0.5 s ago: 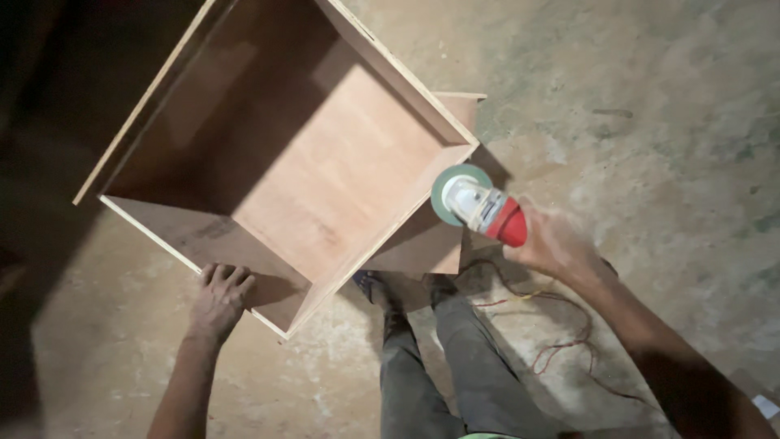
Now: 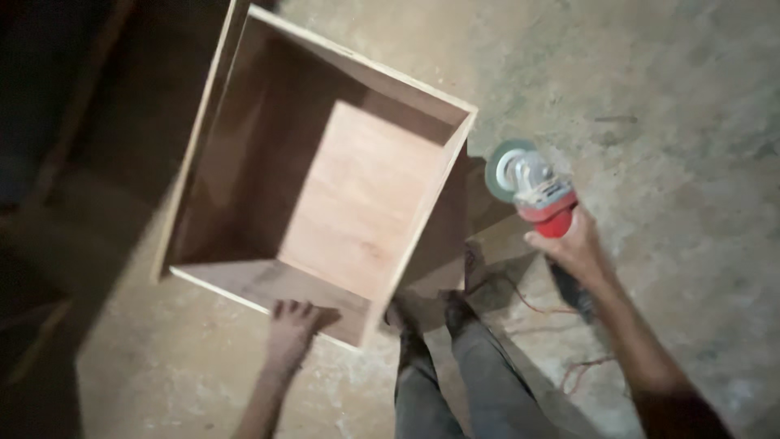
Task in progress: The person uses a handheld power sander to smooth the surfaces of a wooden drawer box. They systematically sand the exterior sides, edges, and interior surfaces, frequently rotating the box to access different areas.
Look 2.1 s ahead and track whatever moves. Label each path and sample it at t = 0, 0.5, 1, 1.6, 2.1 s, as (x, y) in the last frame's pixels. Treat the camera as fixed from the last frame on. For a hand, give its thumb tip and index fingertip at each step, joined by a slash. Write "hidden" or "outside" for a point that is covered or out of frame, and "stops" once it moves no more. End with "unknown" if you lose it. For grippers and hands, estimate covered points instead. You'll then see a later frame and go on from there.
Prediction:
wooden drawer box: (319, 177) (323, 178) (333, 181) (319, 245) (315, 257)
red and black power sander: (545, 205) (507, 180) (489, 212) (427, 358) (457, 389)
left hand: (310, 327)/(317, 311) (329, 326)/(332, 314) (336, 320)/(341, 312) (336, 305)/(333, 300) (385, 346)/(372, 316)
right hand: (529, 234)/(549, 208) (488, 198)/(495, 181) (474, 228)/(480, 209) (415, 388)/(421, 365) (441, 418)/(449, 390)

